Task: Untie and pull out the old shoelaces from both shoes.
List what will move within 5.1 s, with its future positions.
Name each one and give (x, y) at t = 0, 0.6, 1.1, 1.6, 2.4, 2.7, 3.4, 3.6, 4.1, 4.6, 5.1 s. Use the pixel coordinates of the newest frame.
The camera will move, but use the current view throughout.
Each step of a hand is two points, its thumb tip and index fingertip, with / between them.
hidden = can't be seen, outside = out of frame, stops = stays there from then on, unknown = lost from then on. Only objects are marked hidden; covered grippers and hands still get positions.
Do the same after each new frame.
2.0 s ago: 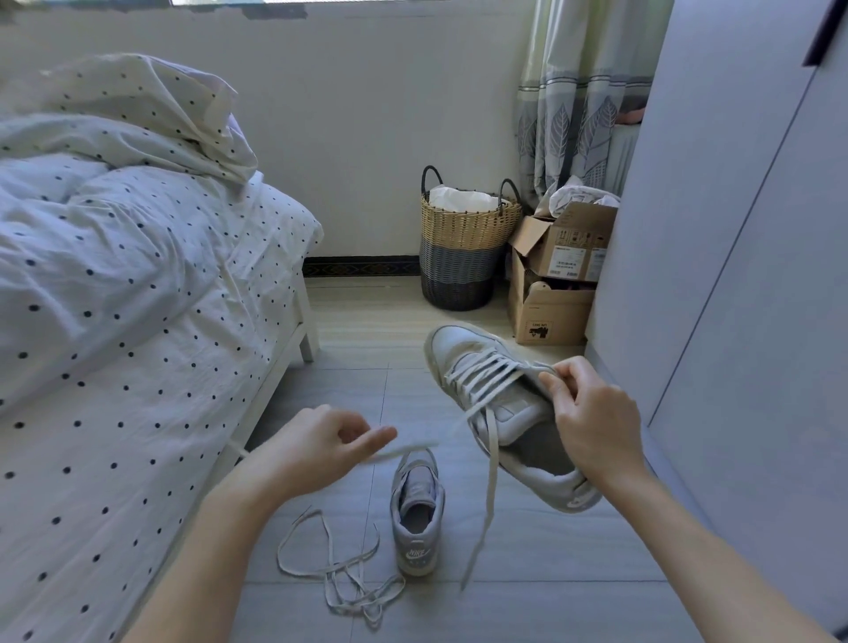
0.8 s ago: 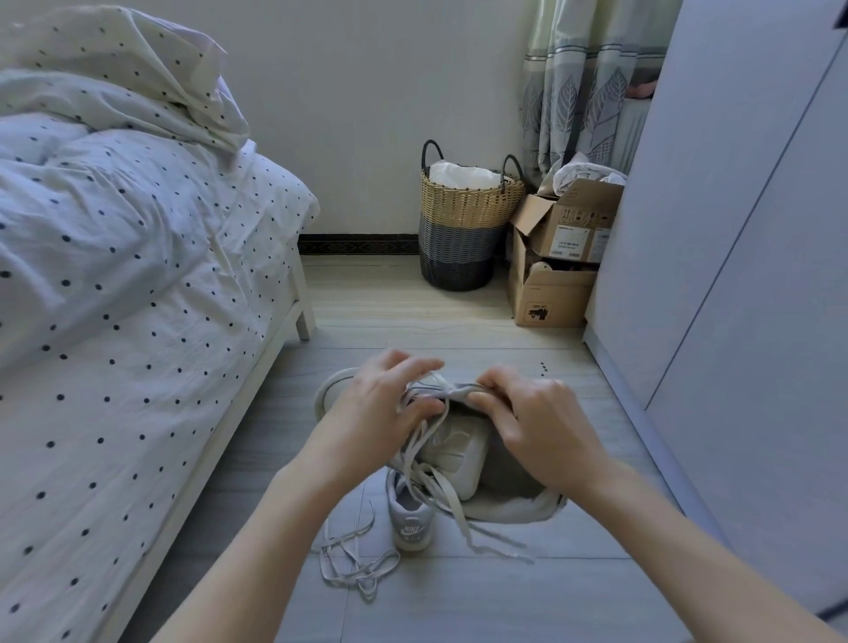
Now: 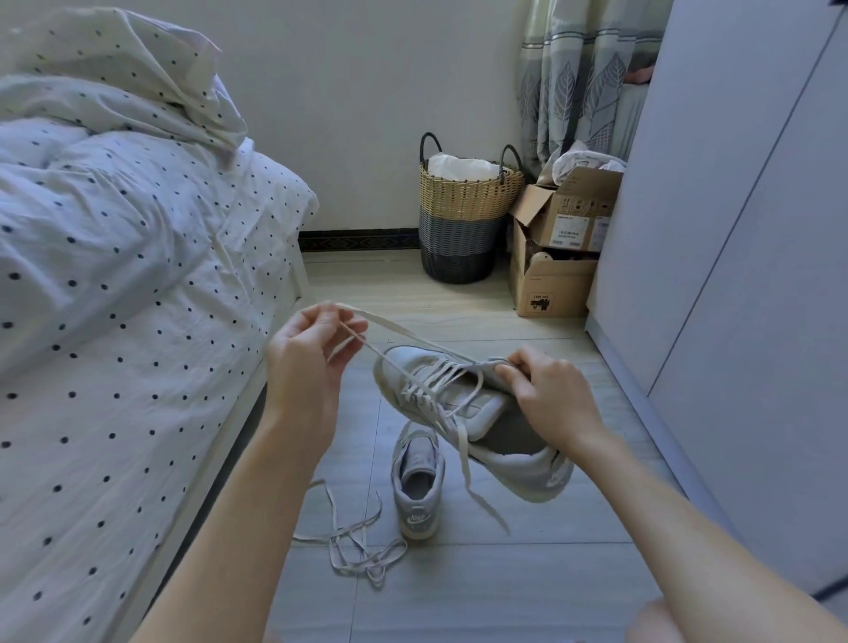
light grey sneaker: (477, 419) (448, 452) (485, 429) (457, 352) (455, 325) (443, 315) (458, 336) (451, 348) (447, 397) (473, 380) (493, 390)
flat off-white shoelace: (427, 387) (406, 460) (428, 425) (426, 336) (429, 314) (418, 304) (434, 314) (424, 326) (414, 393) (447, 353) (457, 369)
left hand: (335, 308)/(352, 309) (426, 399)/(428, 395) (362, 334)/(372, 342) (434, 345)/(422, 353) (434, 331)/(442, 342) (414, 333)/(435, 327) (431, 326)/(423, 336) (420, 333)/(416, 346) (403, 339)/(398, 354) (439, 355)/(443, 362) (421, 360)/(412, 386)
right hand: (500, 361)/(504, 370) (449, 384)/(461, 387) (491, 368)/(501, 375) (502, 316)/(507, 328) (509, 299)/(509, 310) (476, 308)/(495, 294) (498, 307)/(498, 292) (486, 319)/(484, 304) (462, 354)/(457, 347) (499, 337)/(493, 334) (515, 346)/(510, 351)

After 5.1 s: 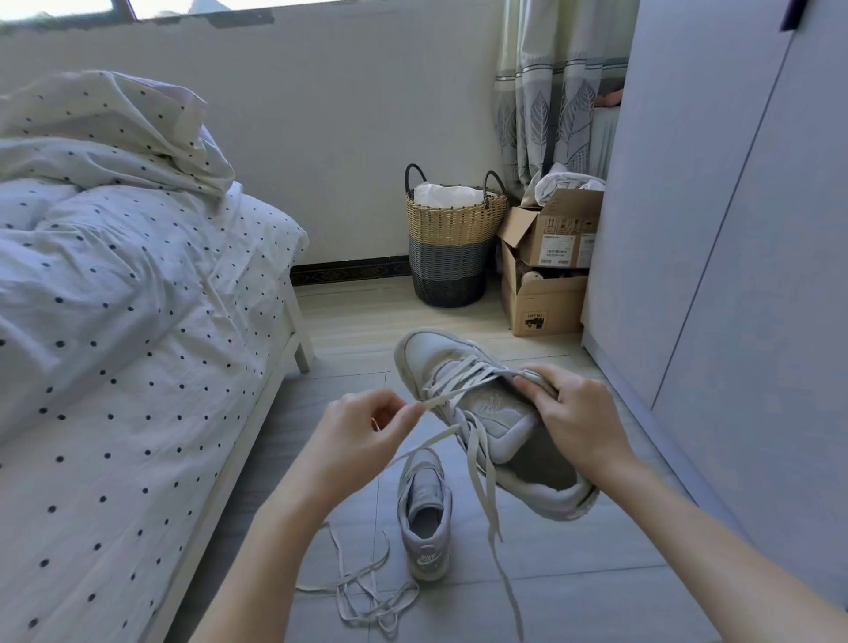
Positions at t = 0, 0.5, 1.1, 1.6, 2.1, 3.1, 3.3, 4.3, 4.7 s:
light grey sneaker: (497, 422) (483, 416) (509, 417) (459, 448) (442, 425) (455, 444) (467, 443) (469, 465) (466, 490)
flat off-white shoelace: (458, 404) (447, 405) (468, 380) (425, 445) (401, 409) (396, 413) (414, 410) (414, 440) (417, 479)
left hand: (421, 398)/(414, 426) (444, 423)/(435, 433) (373, 351)/(370, 373) (433, 398)/(429, 391) (366, 366)/(368, 374) (322, 336)/(347, 345) (370, 356)/(383, 370) (339, 343)/(354, 358) (441, 412)/(443, 417)
right hand: (515, 375)/(510, 380) (502, 370)/(494, 367) (530, 367)/(522, 376) (470, 393)/(459, 382) (460, 370)/(451, 365) (466, 383)/(460, 384) (482, 382)/(476, 386) (473, 395)/(477, 403) (465, 414)/(462, 418)

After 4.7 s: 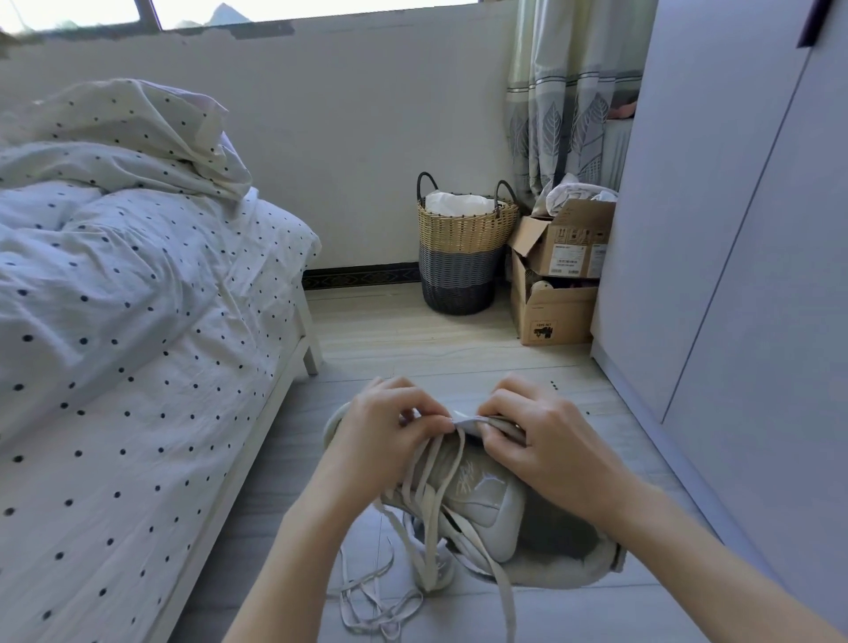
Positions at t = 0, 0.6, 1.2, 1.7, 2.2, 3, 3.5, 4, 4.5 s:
light grey sneaker: (477, 497) (480, 475) (461, 501) (489, 474) (492, 409) (482, 428) (483, 445) (495, 425) (503, 432)
flat off-white shoelace: (428, 484) (426, 454) (392, 490) (432, 458) (451, 356) (447, 403) (445, 424) (463, 396) (458, 401)
left hand: (453, 418)/(455, 423) (361, 347)/(378, 362) (331, 351)/(344, 362) (395, 393)/(411, 402) (506, 399)/(480, 431) (424, 390)/(428, 408) (431, 373)/(427, 373) (446, 397)/(448, 392) (407, 382)/(402, 395)
right hand: (478, 421)/(474, 424) (482, 402)/(484, 406) (447, 423)/(446, 425) (491, 398)/(493, 407) (521, 360)/(519, 370) (509, 382)/(504, 387) (494, 381)/(493, 391) (524, 368)/(524, 379) (526, 372)/(525, 384)

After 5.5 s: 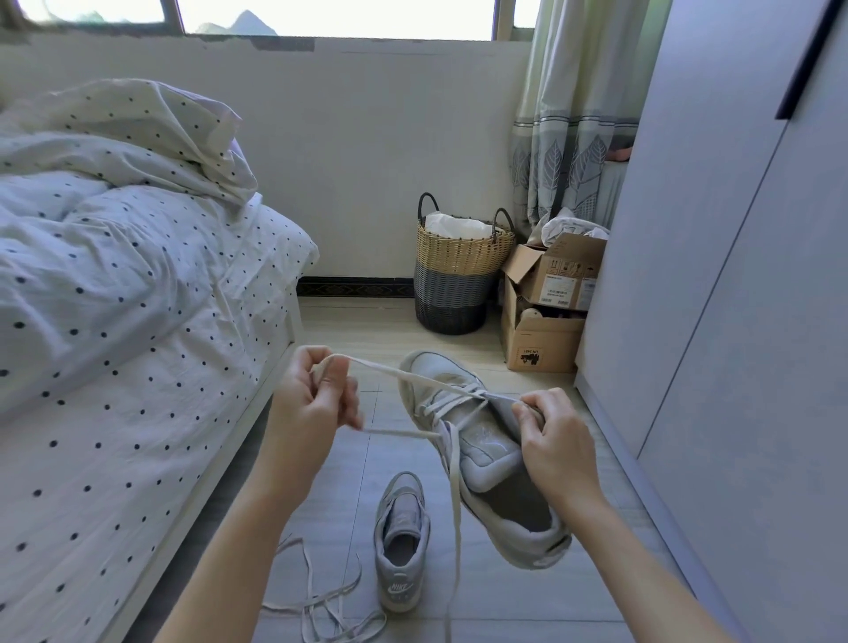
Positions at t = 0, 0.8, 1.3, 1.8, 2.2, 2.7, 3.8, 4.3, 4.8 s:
light grey sneaker: (485, 455) (465, 448) (440, 487) (447, 452) (437, 500) (442, 530) (430, 564) (453, 485) (457, 525)
flat off-white shoelace: (437, 408) (426, 415) (398, 485) (404, 426) (389, 485) (382, 497) (405, 498) (403, 459) (404, 528)
left hand: (341, 354)/(345, 368) (413, 422)/(405, 434) (421, 421)/(417, 412) (357, 391)/(360, 391) (405, 426)/(415, 396) (372, 390)/(379, 399) (396, 385)/(403, 391) (337, 408)/(346, 386) (434, 456)/(433, 455)
right hand: (517, 401)/(514, 410) (496, 396)/(495, 406) (452, 420)/(451, 426) (473, 393)/(472, 402) (444, 427)/(442, 430) (440, 446)/(439, 448) (449, 507)/(450, 515) (473, 428)/(485, 448) (457, 454)/(468, 457)

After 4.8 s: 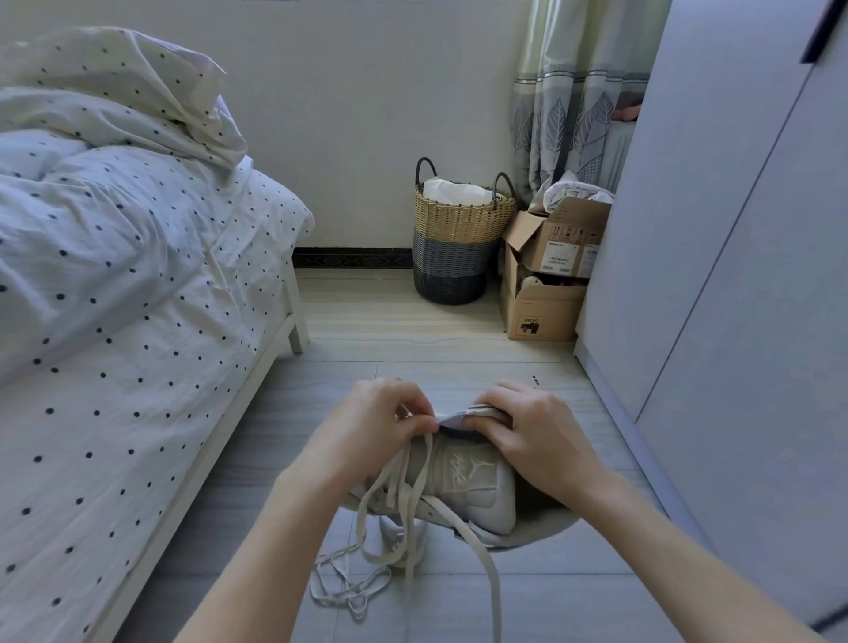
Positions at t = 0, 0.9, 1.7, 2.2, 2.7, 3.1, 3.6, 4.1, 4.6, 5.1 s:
light grey sneaker: (461, 484) (473, 472) (480, 451) (474, 401) (479, 381) (447, 381) (454, 404) (456, 399) (475, 419) (465, 401)
flat off-white shoelace: (408, 488) (433, 473) (440, 456) (436, 386) (452, 353) (415, 367) (413, 387) (418, 378) (430, 406) (421, 376)
left hand: (437, 419)/(437, 417) (406, 374)/(403, 372) (378, 362)/(384, 382) (436, 376)/(418, 368) (464, 362)/(449, 404) (406, 360)/(407, 372) (380, 344)/(375, 354) (401, 372)/(406, 391) (392, 388)/(386, 409) (409, 379)/(396, 372)
right hand: (460, 415)/(472, 419) (479, 404)/(482, 410) (501, 386)/(505, 395) (513, 357)/(525, 377) (520, 351)/(529, 378) (491, 348)/(501, 367) (488, 358)/(501, 374) (500, 356)/(509, 377) (506, 369)/(516, 379) (509, 357)/(519, 377)

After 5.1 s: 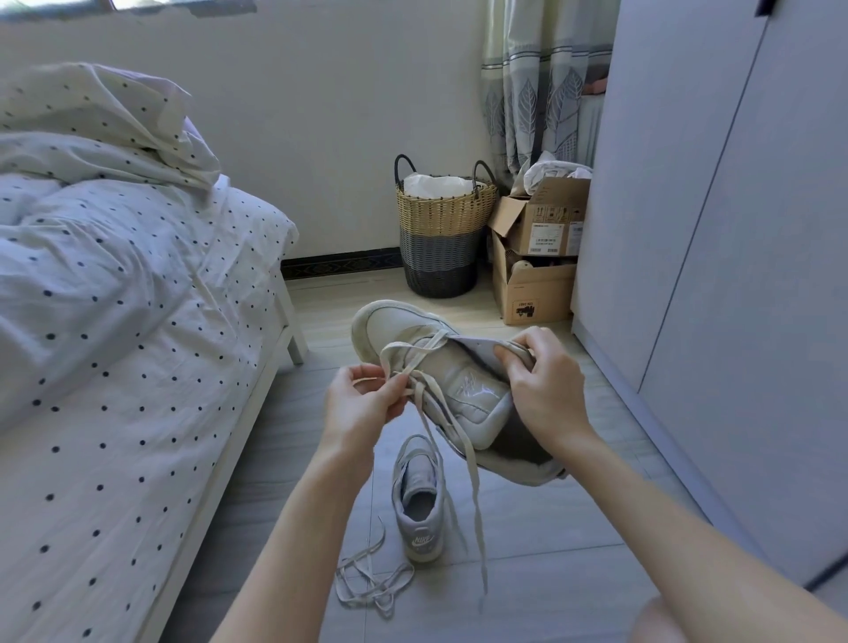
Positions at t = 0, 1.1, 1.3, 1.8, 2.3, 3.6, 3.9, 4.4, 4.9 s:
light grey sneaker: (461, 391) (466, 402) (481, 396) (477, 403) (480, 399) (479, 383) (487, 393) (441, 434) (453, 424)
flat off-white shoelace: (415, 371) (412, 381) (427, 373) (428, 390) (432, 386) (424, 357) (445, 373) (396, 449) (405, 429)
left hand: (403, 376)/(390, 371) (412, 386)/(404, 405) (353, 350)/(370, 366) (408, 387)/(393, 394) (376, 368)/(372, 391) (383, 364)/(379, 385) (384, 372)/(398, 375) (384, 380)/(378, 392) (377, 374)/(375, 371)
right hand: (498, 343)/(511, 361) (500, 353)/(510, 369) (514, 348)/(523, 365) (508, 352)/(520, 370) (514, 349)/(523, 369) (522, 338)/(528, 362) (519, 345)/(531, 365) (450, 375)/(459, 380) (472, 362)/(476, 372)

